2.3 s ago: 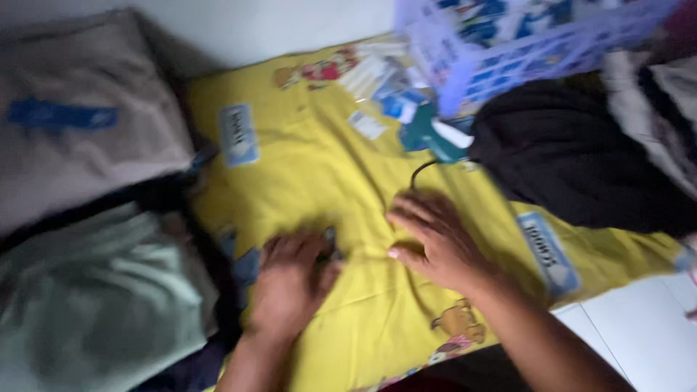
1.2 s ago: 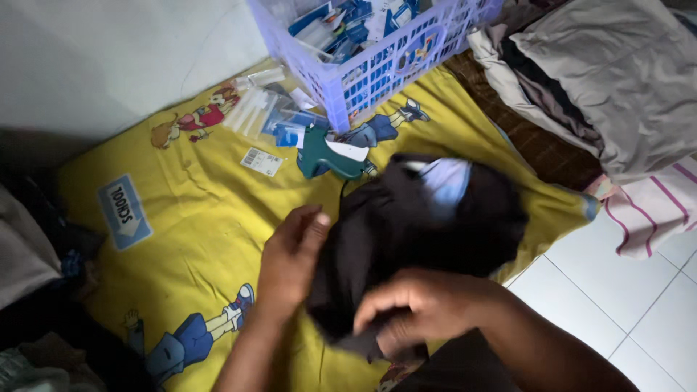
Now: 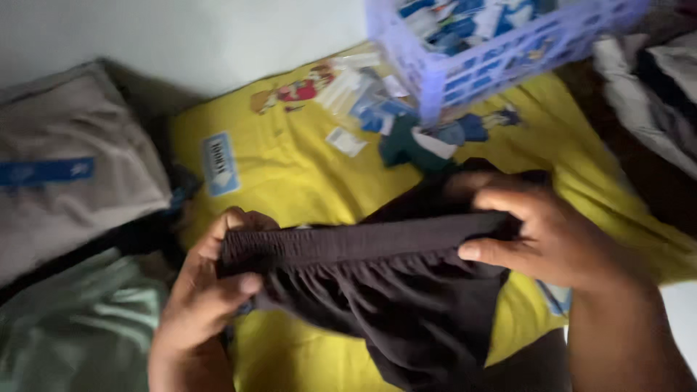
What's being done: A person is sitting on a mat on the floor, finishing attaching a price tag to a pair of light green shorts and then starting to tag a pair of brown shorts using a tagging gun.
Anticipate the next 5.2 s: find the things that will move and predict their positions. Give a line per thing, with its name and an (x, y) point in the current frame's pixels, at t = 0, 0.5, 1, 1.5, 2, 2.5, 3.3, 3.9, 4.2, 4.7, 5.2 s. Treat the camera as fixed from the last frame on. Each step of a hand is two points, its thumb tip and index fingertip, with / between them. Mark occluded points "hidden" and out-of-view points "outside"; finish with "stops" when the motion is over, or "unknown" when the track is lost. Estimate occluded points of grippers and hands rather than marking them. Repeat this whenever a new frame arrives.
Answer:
dark brown shorts: (408, 278) (338, 213) (240, 160) (289, 272) (287, 224) (278, 229) (284, 202) (315, 250) (315, 250) (306, 274) (346, 282)
left hand: (255, 281)/(252, 245) (197, 166)/(191, 153) (163, 232)/(175, 223) outside (270, 252)/(268, 235) (203, 223)/(202, 205) (209, 239)/(175, 232) (243, 239)/(220, 214) (256, 263)/(255, 244) outside/(304, 386) (266, 232)/(220, 218)
right hand: (463, 251)/(471, 228) (325, 104)/(336, 83) (373, 164)/(370, 139) (453, 308)/(404, 284) (358, 204)/(352, 189) (349, 165)/(343, 141) (370, 181)/(376, 140) (364, 192)/(362, 170) (378, 231)/(377, 215) (446, 320)/(421, 310) (325, 191)/(316, 151)

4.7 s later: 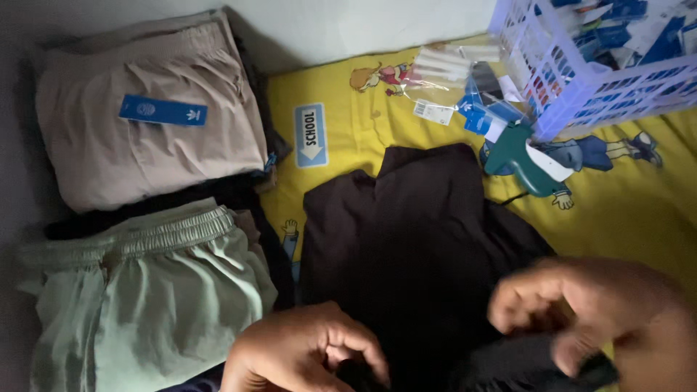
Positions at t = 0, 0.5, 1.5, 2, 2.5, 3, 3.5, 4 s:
dark brown shorts: (419, 278) (423, 285) (382, 201) (369, 201) (367, 208) (375, 245) (384, 275) (381, 257)
left hand: outside/(384, 386) (339, 213)/(297, 189) (343, 163)/(329, 157) (305, 189)/(300, 170) (335, 314)/(329, 285) (314, 386)/(326, 371) (302, 207)/(290, 200) (267, 160)/(255, 162)
right hand: (570, 366)/(511, 338) (412, 185)/(410, 142) (398, 188)/(401, 150) (415, 175)/(420, 151) (469, 290)/(460, 267) (502, 331)/(483, 316) (439, 168)/(451, 184) (393, 120)/(400, 114)

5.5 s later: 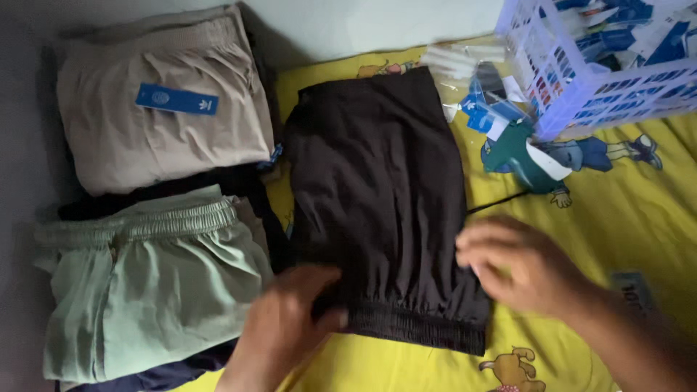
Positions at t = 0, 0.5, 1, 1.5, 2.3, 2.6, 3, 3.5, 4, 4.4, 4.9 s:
dark brown shorts: (381, 207) (379, 222) (396, 267) (393, 209) (382, 196) stops
left hand: (339, 316)/(336, 272) (305, 343)/(325, 299) outside/(342, 380) (317, 166)/(297, 154) (373, 214)/(341, 166) (402, 264)/(376, 174) (395, 260)/(367, 178) (355, 201)/(349, 189) (350, 208)/(348, 193) (344, 207)/(348, 199) (352, 210)/(363, 200)
right hand: (472, 260)/(463, 263) (466, 326)/(461, 323) (555, 314)/(542, 301) (461, 148)/(462, 141) (393, 188)/(397, 144) (379, 221)/(384, 166) (378, 221)/(384, 171) (381, 205)/(373, 199) (379, 207)/(376, 201) (371, 211)/(370, 208) (383, 198)/(381, 196)

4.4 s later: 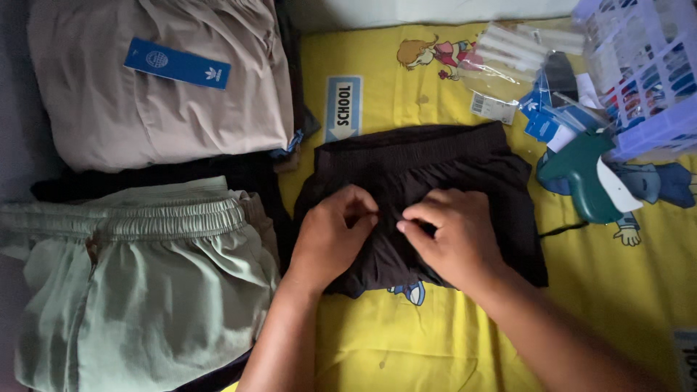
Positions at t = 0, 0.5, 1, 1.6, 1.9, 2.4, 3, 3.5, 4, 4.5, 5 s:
white barcode price tag: (493, 108) (493, 108) (493, 108) (493, 108) (493, 108) (493, 108) (493, 108) (493, 108) (483, 105) (484, 108) (419, 212)
left hand: (371, 215)/(375, 205) (381, 220)/(394, 210) (397, 222)/(399, 218) (403, 218)/(403, 209) (396, 211)/(397, 207) (400, 216)/(398, 208) (397, 209)/(397, 206) (392, 219)/(393, 216) (388, 212)/(391, 213) (389, 210)/(390, 213) (385, 204)/(391, 204)
right hand: (402, 223)/(403, 220) (418, 209)/(414, 206) (417, 210)/(414, 210) (419, 217)/(417, 210) (422, 216)/(420, 209) (421, 218)/(419, 208) (420, 217)/(417, 207) (406, 222)/(405, 206) (500, 110)/(495, 109) (495, 120)/(495, 112) (448, 207)/(433, 193)

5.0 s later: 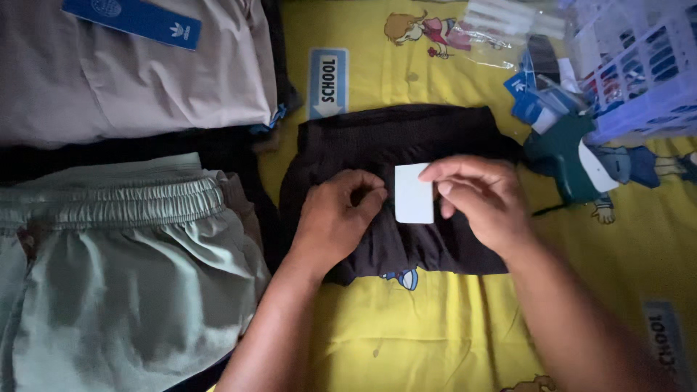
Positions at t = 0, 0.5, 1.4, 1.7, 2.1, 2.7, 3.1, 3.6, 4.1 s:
white barcode price tag: (414, 193) (408, 205) (411, 204) (410, 204) (409, 199) (411, 203) (427, 193) (443, 184) (418, 193)
right hand: (443, 187)/(427, 173) (413, 207)/(409, 165) (430, 196)/(419, 220) (422, 198)/(415, 211) (437, 203)/(412, 196) (422, 207)/(420, 165) (421, 202)/(424, 175) (434, 197)/(446, 183) (405, 202)/(403, 203)

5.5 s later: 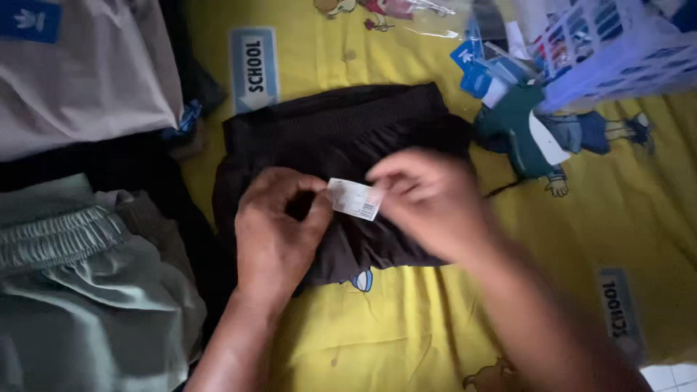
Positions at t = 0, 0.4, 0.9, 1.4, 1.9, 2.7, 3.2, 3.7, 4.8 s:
white barcode price tag: (354, 198) (358, 195) (361, 197) (352, 194) (349, 193) (345, 187) stops
green tagging gun: (521, 131) (511, 122) (540, 123) (399, 223) (390, 221) (374, 222) stops
left hand: (317, 185)/(323, 180) (327, 186)/(331, 190) (332, 186)/(334, 188) (330, 188)/(332, 189) (329, 191)/(333, 190) (324, 191)/(328, 188) (322, 190)/(325, 180) (317, 188)/(318, 179) (321, 188)/(323, 182)
right hand: (376, 197)/(372, 174) (498, 156)/(536, 110) (515, 136)/(534, 101) (402, 219)/(390, 194) (387, 215)/(383, 195) (383, 218)/(373, 193) (381, 205)/(367, 191) stops

